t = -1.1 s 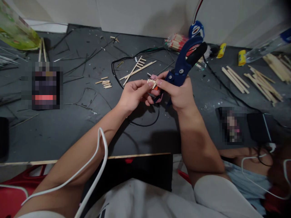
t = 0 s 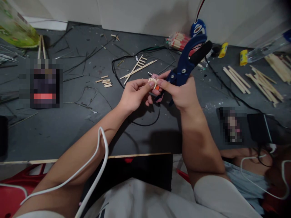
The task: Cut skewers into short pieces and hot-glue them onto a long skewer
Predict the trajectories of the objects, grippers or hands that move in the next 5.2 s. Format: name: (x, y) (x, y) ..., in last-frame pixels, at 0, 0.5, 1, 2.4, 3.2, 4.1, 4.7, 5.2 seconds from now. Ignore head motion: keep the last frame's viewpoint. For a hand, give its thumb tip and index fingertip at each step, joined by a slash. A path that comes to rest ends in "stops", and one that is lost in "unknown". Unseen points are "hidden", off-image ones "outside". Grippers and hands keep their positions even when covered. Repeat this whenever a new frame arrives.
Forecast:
blue pipe cutter: (184, 70) (181, 69) (178, 71) (183, 70) (186, 69) (179, 77) (181, 74) (160, 81)
small row of short skewer pieces: (152, 81) (149, 80) (142, 72) (154, 81) (154, 82) (153, 81) (152, 80) (143, 73)
short skewer piece: (156, 85) (158, 88) (157, 88) (157, 84) (157, 83) (157, 83) (155, 81) (148, 71)
left hand: (159, 79)/(159, 87) (154, 77)/(152, 85) (147, 72)/(147, 79) (160, 81)/(159, 89) (159, 81)/(159, 89) (160, 80)/(159, 88) (157, 79)/(156, 86) (144, 77)/(146, 77)
right hand: (155, 80)/(159, 80) (155, 82)/(161, 83) (155, 84)/(163, 84) (155, 80)/(159, 80) (155, 79)/(160, 79) (156, 89)/(154, 79) (159, 82)/(160, 77) (156, 87)/(160, 84)

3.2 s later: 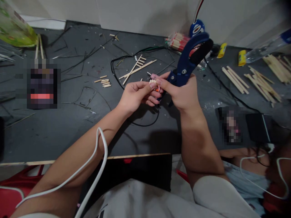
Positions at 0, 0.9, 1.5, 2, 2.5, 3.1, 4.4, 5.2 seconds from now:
blue pipe cutter: (185, 69) (178, 77) (180, 74) (159, 81) (155, 83) (154, 83) (170, 73) (140, 94)
small row of short skewer pieces: (153, 82) (153, 81) (151, 80) (142, 73) (143, 75) (145, 77) (132, 66) (119, 61)
short skewer piece: (156, 84) (156, 83) (154, 81) (147, 71) hidden hidden hidden hidden
short skewer piece: (142, 100) (142, 100) (142, 100) (142, 100) (142, 100) (142, 100) (142, 100) (155, 84)
left hand: (159, 81)/(158, 90) (159, 80)/(158, 88) (156, 79)/(155, 86) (143, 77)/(146, 77) (143, 80)/(145, 77) (143, 83)/(145, 77) (136, 63)/(136, 74) (123, 55)/(125, 67)
right hand: (154, 79)/(160, 79) (155, 89)/(153, 79) (158, 83)/(159, 77) (156, 88)/(160, 84) (151, 88)/(155, 81) (150, 89)/(153, 87) (158, 84)/(162, 88) (145, 101)/(146, 102)

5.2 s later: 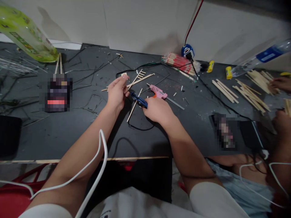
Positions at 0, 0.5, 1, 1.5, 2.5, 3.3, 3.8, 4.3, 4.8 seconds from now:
blue pipe cutter: (140, 101) (177, 81) (165, 85) (164, 85) (169, 84) (170, 84) (171, 87) stops
small row of short skewer pieces: (124, 75) (137, 80) (144, 85) (144, 87) (148, 89) (150, 90) (151, 91) (152, 93) (153, 93)
short skewer piece: (153, 93) (161, 82) (150, 88) (149, 88) (151, 92) (153, 93) (154, 93) stops
left hand: (128, 71)/(129, 79) (141, 78)/(141, 85) (148, 85)/(148, 91) (148, 85)/(147, 92) (152, 88)/(150, 95) (155, 90)/(154, 95) (155, 92)/(155, 96) (157, 93)/(155, 98) (157, 94)/(157, 99)
right hand: (145, 108)/(146, 108) (159, 84)/(161, 87) (148, 87)/(149, 92) (148, 88)/(149, 91) (149, 89)/(153, 88) (152, 89)/(155, 88) (152, 93)/(154, 90) (152, 96)/(153, 91) (153, 96)/(153, 91)

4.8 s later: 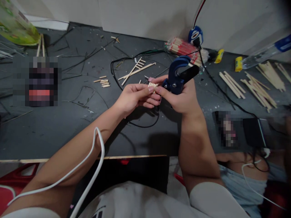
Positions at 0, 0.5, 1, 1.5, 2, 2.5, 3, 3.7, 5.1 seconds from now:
blue pipe cutter: (177, 81) (176, 78) (172, 82) (173, 84) (175, 81) (187, 72) (161, 84) (155, 84) (152, 84)
small row of short skewer pieces: (152, 85) (150, 84) (150, 86) (151, 89) (151, 87) (147, 82) (141, 75) (142, 78) (143, 81)
short skewer piece: (156, 87) (154, 88) (154, 88) (155, 91) (155, 89) (151, 83) hidden hidden hidden
left hand: (157, 87)/(157, 92) (156, 85)/(155, 91) (157, 86)/(156, 93) (157, 90)/(156, 96) (157, 90)/(156, 93) (154, 84)/(152, 88) (142, 78)/(145, 77) (143, 81)/(147, 79) (144, 84)/(147, 85)
right hand: (153, 89)/(153, 83) (152, 86)/(154, 83) (150, 91)/(152, 84) (150, 97)/(153, 88) (153, 91)/(155, 85) (166, 77)/(167, 82) (155, 88)/(161, 90) (152, 89)/(157, 87) (149, 89)/(153, 85)

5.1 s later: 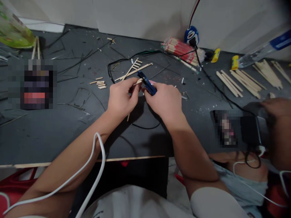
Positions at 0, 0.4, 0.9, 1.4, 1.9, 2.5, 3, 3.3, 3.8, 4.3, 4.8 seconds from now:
small row of short skewer pieces: (138, 82) (138, 79) (136, 76) (136, 79) (137, 80) (137, 80) (137, 80) (138, 81) (136, 77) (138, 80) (139, 80)
left hand: (139, 85)/(143, 85) (138, 82)/(141, 82) (142, 78)/(142, 80) (138, 81)/(141, 81) (138, 83)/(142, 82) (138, 83)/(143, 82) (136, 84)/(142, 82) (136, 85)/(141, 82) (136, 82)/(141, 81) (136, 85)/(142, 82) (139, 83)/(143, 85)

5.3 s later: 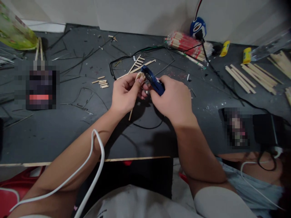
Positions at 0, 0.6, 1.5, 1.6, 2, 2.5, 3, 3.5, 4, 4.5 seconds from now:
blue pipe cutter: (154, 82) (152, 83) (151, 84) (151, 84) (151, 83) (158, 79) (152, 83) (152, 83) (164, 75) (217, 64)
small row of short skewer pieces: (140, 75) (139, 78) (139, 79) (139, 79) (139, 79) (140, 76) (140, 77) (140, 78) (139, 75) (134, 76)
left hand: (143, 77)/(149, 80) (146, 79)/(149, 81) (145, 80)/(147, 83) (145, 80)/(147, 83) (145, 80)/(146, 86) (146, 76)/(145, 82) (145, 77)/(146, 82) (146, 79)/(146, 84) (143, 75)/(143, 81) (137, 74)/(137, 81)
right hand: (154, 89)/(156, 83) (153, 90)/(155, 83) (153, 90)/(154, 82) (153, 90)/(154, 82) (152, 89)/(154, 82) (153, 84)/(159, 86) (153, 90)/(155, 84) (153, 90)/(154, 82) (162, 81)/(166, 85) (197, 70)/(203, 80)

